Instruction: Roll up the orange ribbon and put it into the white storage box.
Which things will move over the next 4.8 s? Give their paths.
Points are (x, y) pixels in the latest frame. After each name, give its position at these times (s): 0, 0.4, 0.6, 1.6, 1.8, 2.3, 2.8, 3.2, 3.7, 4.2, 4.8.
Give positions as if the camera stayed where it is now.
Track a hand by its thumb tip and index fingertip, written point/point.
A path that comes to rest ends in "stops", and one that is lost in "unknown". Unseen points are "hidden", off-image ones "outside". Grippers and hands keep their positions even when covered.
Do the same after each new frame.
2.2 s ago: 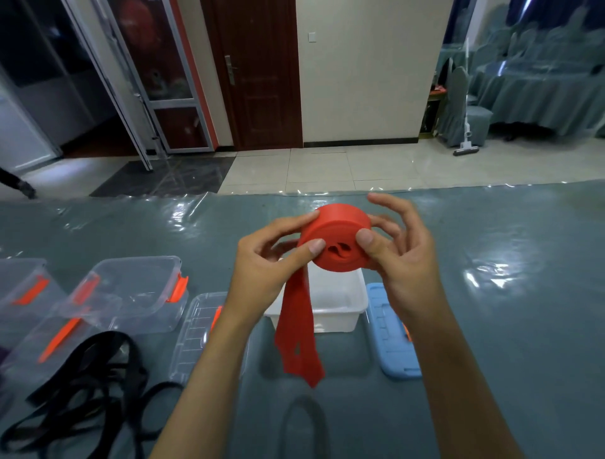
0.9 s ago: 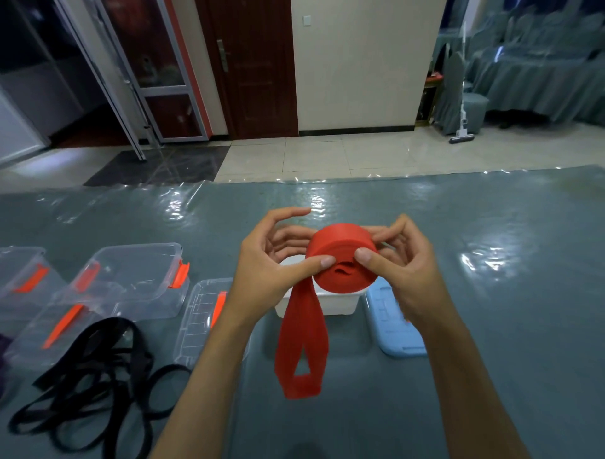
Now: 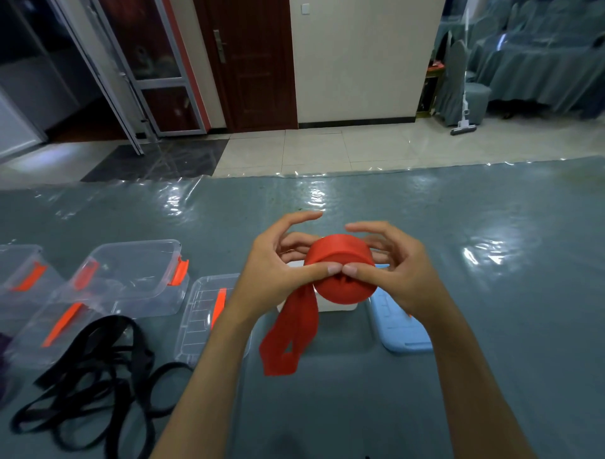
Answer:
orange ribbon: (337, 263) (349, 253) (350, 249) (345, 248) (344, 255) (350, 260) (364, 257) (355, 256) (347, 265) (345, 259) (334, 288)
left hand: (339, 266)/(322, 210) (310, 346)/(313, 292) (300, 339)/(307, 306) (286, 328)/(263, 318) (294, 306)/(277, 276) (346, 263)/(336, 238) (352, 253)/(335, 224) (345, 246)/(338, 224) (336, 261)/(329, 238) (335, 262)/(315, 236) (325, 275)/(313, 258)
right hand: (344, 266)/(348, 226) (363, 244)/(367, 215) (367, 238)/(371, 210) (354, 243)/(357, 217) (350, 254)/(352, 211) (363, 266)/(356, 228) (382, 245)/(371, 219) (368, 256)/(387, 238) (355, 260)/(360, 224) (358, 256)/(366, 227) (341, 293)/(360, 260)

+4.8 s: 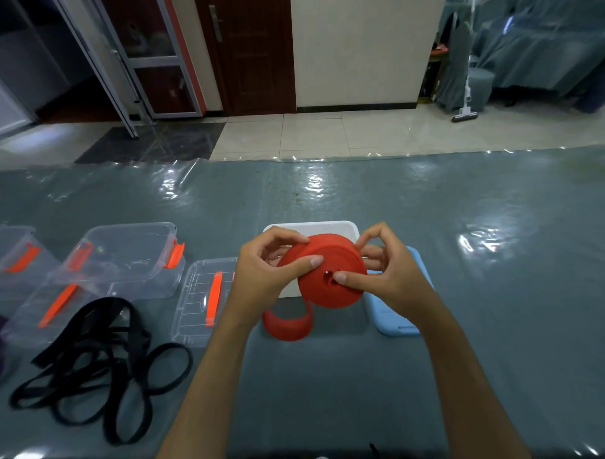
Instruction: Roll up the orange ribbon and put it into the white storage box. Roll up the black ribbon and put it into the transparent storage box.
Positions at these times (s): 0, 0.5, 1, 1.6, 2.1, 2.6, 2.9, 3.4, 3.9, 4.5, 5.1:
orange ribbon: (329, 270) (330, 285) (326, 291) (338, 297) (345, 277) (329, 263) (315, 254) (309, 248) (314, 266) (310, 262) (309, 263)
left hand: (320, 256)/(308, 239) (316, 282)/(299, 257) (314, 288)/(299, 262) (320, 281)/(305, 275) (317, 283)/(309, 278) (307, 277)/(298, 276) (293, 259)/(281, 252) (294, 237)/(285, 230) (306, 255)/(298, 253) (299, 253)/(296, 247) (224, 310)/(226, 306)
right hand: (336, 274)/(356, 242) (339, 273)/(338, 235) (333, 279)/(330, 252) (337, 283)/(342, 254) (352, 261)/(363, 245) (340, 249)/(355, 246) (329, 244)/(339, 244) (328, 244)/(325, 244) (326, 254)/(323, 259) (322, 248)/(322, 248) (290, 293)/(292, 294)

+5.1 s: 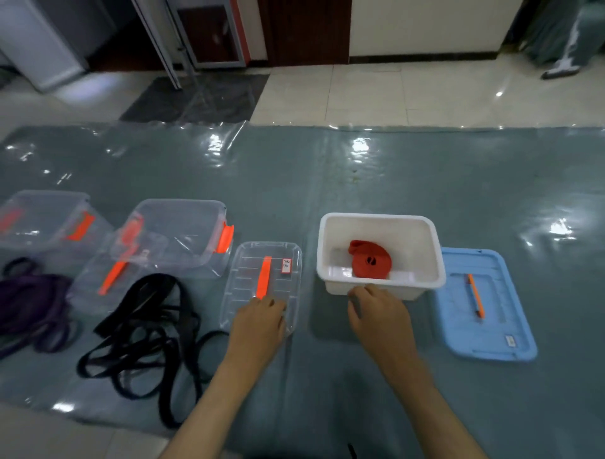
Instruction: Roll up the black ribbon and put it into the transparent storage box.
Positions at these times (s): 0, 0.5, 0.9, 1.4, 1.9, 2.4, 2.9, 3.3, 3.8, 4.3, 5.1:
black ribbon: (147, 333) (147, 333) (162, 330) (171, 328) (136, 265) (144, 244) (153, 237) (159, 233) (153, 234) (138, 232) (132, 248)
left hand: (280, 316)/(282, 310) (171, 347)/(192, 332) (159, 361)/(171, 346) (137, 343)/(135, 330) (99, 291)/(103, 268) (113, 270)/(118, 262) (99, 247)/(107, 227) (93, 239)/(98, 227) (109, 244)/(108, 235) (78, 242)/(73, 226) (73, 264)/(61, 245)
right hand: (357, 308)/(360, 311) (231, 353)/(235, 342) (199, 388)/(212, 356) (179, 336)/(191, 341) (53, 232)/(83, 233) (62, 219)/(102, 220) (114, 211)/(115, 206) (133, 223)/(134, 220) (117, 226)/(120, 210) (100, 227)/(105, 215) (90, 245)/(82, 266)

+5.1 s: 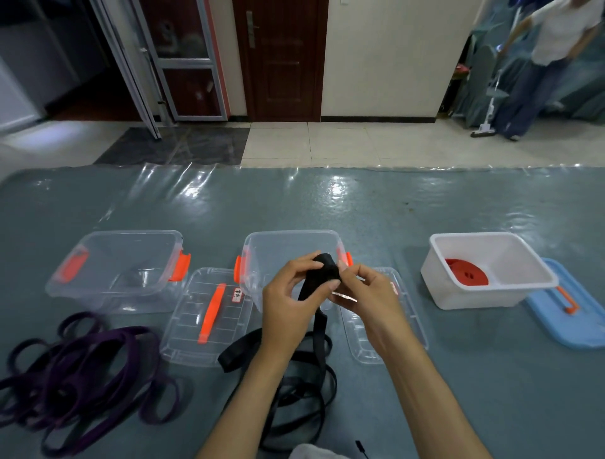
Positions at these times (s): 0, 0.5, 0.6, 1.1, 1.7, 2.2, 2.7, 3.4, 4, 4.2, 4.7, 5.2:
black ribbon: (321, 271) (324, 297) (325, 297) (318, 296) (336, 277) (343, 271) (368, 254) (416, 253) (393, 246) (363, 239) (304, 222) (272, 241)
left hand: (334, 279)/(322, 261) (332, 311)/(320, 288) (327, 314)/(322, 286) (321, 300)/(311, 287) (325, 284)/(325, 256) (334, 275)/(331, 249) (367, 261)/(356, 240) (405, 262)/(404, 241) (385, 254)/(378, 229) (359, 233)/(352, 208) (295, 235)/(289, 199) (261, 233)/(258, 212)
right hand: (338, 260)/(334, 282) (331, 303)/(335, 282) (333, 303)/(338, 283) (330, 305)/(338, 285) (339, 293)/(351, 282) (350, 269)/(360, 268) (373, 256)/(379, 243) (423, 255)/(426, 241) (404, 236)/(409, 220) (370, 232)/(383, 232) (311, 215)/(319, 202) (279, 239)/(301, 234)

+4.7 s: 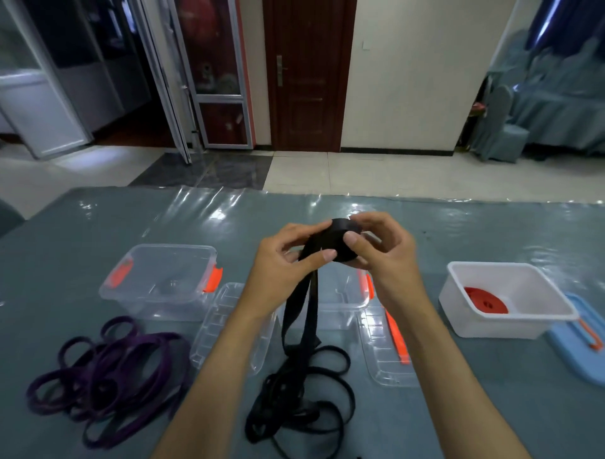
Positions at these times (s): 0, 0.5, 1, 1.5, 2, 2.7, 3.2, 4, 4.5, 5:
black ribbon: (339, 239) (312, 253) (313, 252) (315, 254) (308, 247) (312, 255) (314, 248) (310, 240) (326, 236) (316, 241)
left hand: (332, 250)/(328, 220) (304, 247)/(302, 230) (305, 255)/(302, 232) (304, 256)/(297, 228) (304, 252)/(299, 217) (303, 259)/(295, 230) (297, 253)/(298, 229) (294, 235)/(289, 216) (304, 231)/(305, 209) (301, 242)/(297, 221)
right hand: (347, 233)/(352, 223) (319, 252)/(336, 250) (322, 249)/(334, 245) (323, 245)/(335, 228) (316, 246)/(334, 242) (320, 251)/(339, 245) (324, 247)/(335, 237) (321, 237)/(340, 226) (338, 229)/(352, 225) (326, 232)/(339, 216)

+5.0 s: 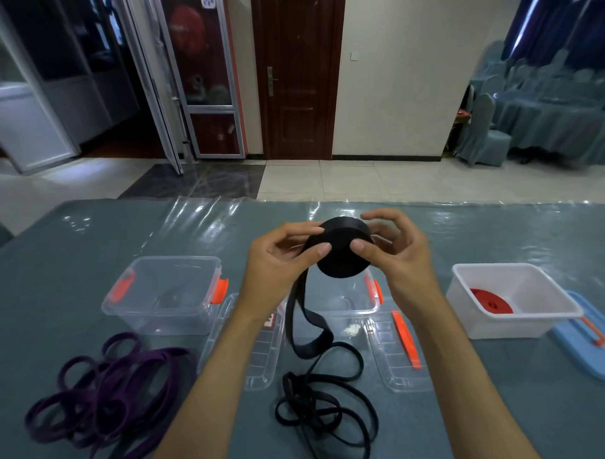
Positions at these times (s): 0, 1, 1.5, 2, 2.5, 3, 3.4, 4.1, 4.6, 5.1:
black ribbon: (341, 247) (327, 259) (332, 249) (342, 251) (335, 263) (326, 282) (326, 279) (328, 281) (323, 302) (322, 303)
left hand: (324, 248)/(320, 227) (311, 248)/(306, 238) (321, 249)/(317, 225) (327, 248)/(318, 233) (325, 254)/(321, 237) (313, 262)/(319, 258) (305, 268)/(302, 267) (317, 278)/(311, 270) (316, 299)/(311, 293) (315, 301)/(308, 297)
right hand: (354, 238)/(363, 221) (338, 248)/(347, 239) (346, 241)/(357, 242) (356, 240)/(365, 223) (347, 257)/(357, 253) (335, 272)/(339, 257) (339, 271)/(340, 258) (338, 278)/(340, 274) (336, 305)/(334, 303) (335, 299)/(338, 298)

